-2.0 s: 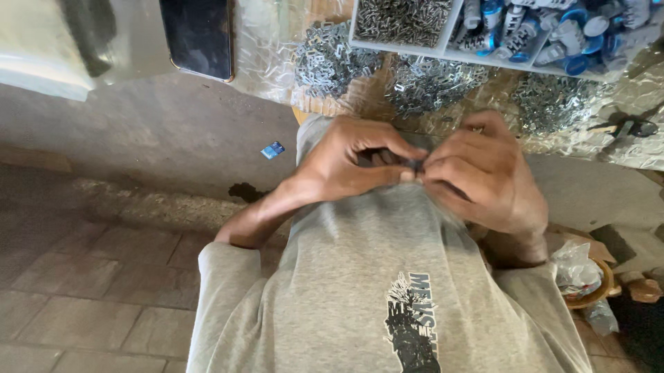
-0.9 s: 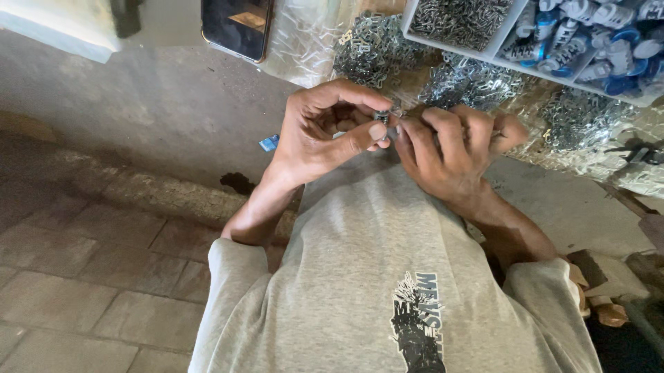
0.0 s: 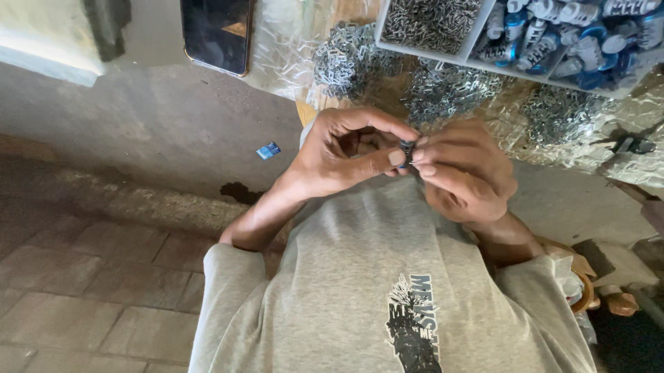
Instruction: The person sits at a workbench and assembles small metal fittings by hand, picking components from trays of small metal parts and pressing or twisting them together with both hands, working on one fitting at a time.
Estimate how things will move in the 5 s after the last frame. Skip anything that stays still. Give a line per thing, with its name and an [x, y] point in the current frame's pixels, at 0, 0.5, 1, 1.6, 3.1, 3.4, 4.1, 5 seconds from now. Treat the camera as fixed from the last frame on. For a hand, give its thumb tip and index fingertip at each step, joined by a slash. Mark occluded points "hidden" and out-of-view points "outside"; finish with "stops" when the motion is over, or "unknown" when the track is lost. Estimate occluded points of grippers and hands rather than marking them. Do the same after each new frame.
grey lock cylinder with blue cap: [408, 152] [431, 187] [414, 149] [441, 159] hidden hidden hidden hidden
grey lock cylinder with blue cap: hidden hidden hidden hidden hidden hidden outside [430, 6]
bunch of black-headed keys: [626, 144] [626, 144] outside hidden hidden hidden hidden hidden
left hand: [399, 160]/[411, 136] [420, 194]/[436, 179] [413, 161]/[402, 145] [444, 175]/[450, 147] [455, 145]/[464, 114] [507, 37]/outside outside [417, 15]/outside
right hand: [404, 160]/[425, 166] [448, 193]/[460, 181] [622, 152]/outside [461, 152]/[465, 132] unknown

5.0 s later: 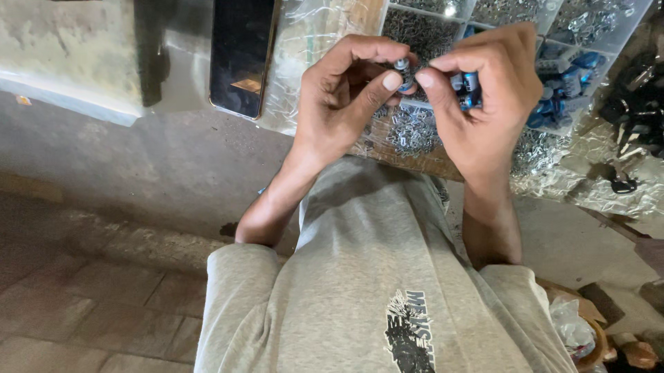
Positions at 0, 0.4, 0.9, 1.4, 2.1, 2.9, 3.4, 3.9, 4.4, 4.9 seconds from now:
grey lock cylinder with blue cap: [404, 74] [413, 83] [417, 88] [417, 87] [410, 81] [412, 88] [377, 73] [412, 84] stops
left hand: [395, 79]/[398, 55] [404, 88]/[406, 64] [410, 92]/[413, 68] [409, 93]/[412, 67] [406, 89]/[405, 67] [404, 98]/[404, 80] [368, 78]/[363, 57] [402, 88]/[405, 65] [406, 90]/[408, 69] [403, 94]/[408, 71]
right hand: [421, 67]/[446, 68] [433, 75]/[437, 77] [428, 79]/[441, 82] [427, 75]/[440, 81] [415, 88]/[431, 89] [416, 83]/[432, 91] [444, 71]/[455, 74] [422, 77]/[437, 83] [416, 90]/[437, 84] [428, 84]/[440, 84]

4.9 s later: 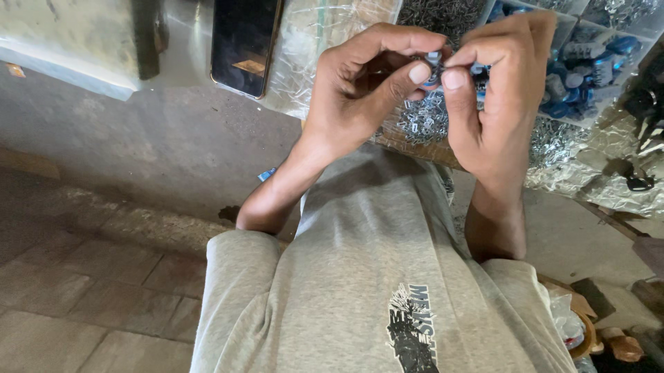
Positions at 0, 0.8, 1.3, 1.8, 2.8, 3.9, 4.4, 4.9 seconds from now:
grey lock cylinder with blue cap: [434, 67] [400, 54] [434, 67] [438, 71] [438, 122] [458, 183] [459, 182] [459, 195]
bunch of black-headed keys: [631, 174] [631, 174] [631, 174] [631, 174] [609, 180] [611, 173] stops
left hand: [423, 73]/[430, 46] [390, 56]/[395, 33] [426, 73]/[431, 49] [427, 79]/[434, 63] [417, 111]/[427, 99] [450, 191]/[464, 171] [454, 188]/[468, 168] [454, 206]/[470, 187]
right hand: [452, 63]/[464, 63] [464, 45]/[475, 30] [449, 56]/[460, 58] [431, 68]/[461, 61] [582, 185]/[583, 184] [463, 193]/[478, 194] [456, 195]/[482, 207] [481, 185]/[511, 165]

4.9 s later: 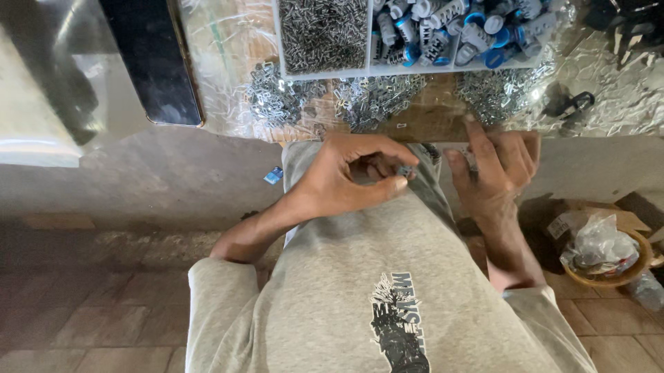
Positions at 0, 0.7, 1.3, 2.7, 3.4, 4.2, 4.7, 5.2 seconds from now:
grey lock cylinder with blue cap: [405, 172] [396, 161] [400, 159] [402, 158] [403, 161] [363, 154] [378, 157] [390, 187]
left hand: [403, 185]/[414, 161] [397, 176]/[401, 153] [398, 170]/[406, 142] [398, 171]/[409, 147] [398, 170]/[408, 145] [361, 162]/[364, 141] [376, 168]/[379, 148] [385, 197]/[386, 182]
right hand: [441, 149]/[465, 120] [436, 144]/[441, 138] [401, 161]/[427, 180] [431, 143]/[453, 123] [406, 154]/[422, 158] [397, 148]/[401, 149] [382, 147]/[391, 154] [379, 191]/[393, 186]

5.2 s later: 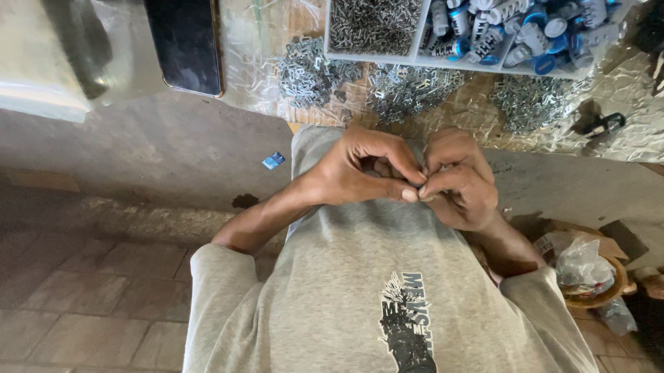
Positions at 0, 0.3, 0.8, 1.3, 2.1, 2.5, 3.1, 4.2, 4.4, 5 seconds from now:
grey lock cylinder with blue cap: [419, 186] [413, 180] [396, 149] [410, 154] [306, 124] [324, 129] [357, 148] [338, 140] [347, 129] [391, 156]
left hand: [411, 196]/[416, 181] [403, 181]/[410, 169] [391, 155]/[399, 131] [402, 160]/[411, 138] [297, 126]/[298, 106] [317, 131]/[317, 109] [349, 150]/[355, 129] [344, 150]/[325, 135] [352, 145]/[348, 120] [395, 176]/[390, 145]
right hand: [405, 189]/[423, 185] [410, 184]/[437, 159] [417, 150]/[427, 146] [412, 153]/[427, 154] [354, 146]/[359, 115] [362, 140]/[371, 121] [368, 145]/[376, 140] [616, 140]/[619, 114] [603, 140]/[612, 135] [472, 174]/[461, 164]

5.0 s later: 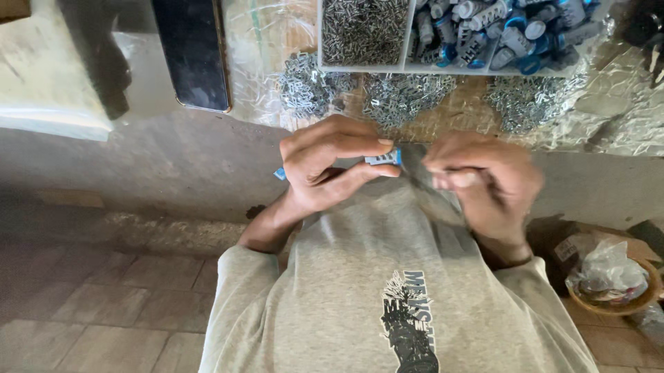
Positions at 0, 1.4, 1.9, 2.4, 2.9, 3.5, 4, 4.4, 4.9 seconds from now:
grey lock cylinder with blue cap: hidden hidden hidden outside [322, 29] [362, 44] [365, 46] [365, 54] [362, 53]
left hand: [389, 176]/[381, 146] [390, 133]/[378, 110] [439, 38]/[456, 17] [400, 16]/outside [310, 31]/[316, 12] [354, 53]/[351, 26] [360, 50]/[356, 23] [356, 58]/[355, 28] [357, 65]/[355, 32]

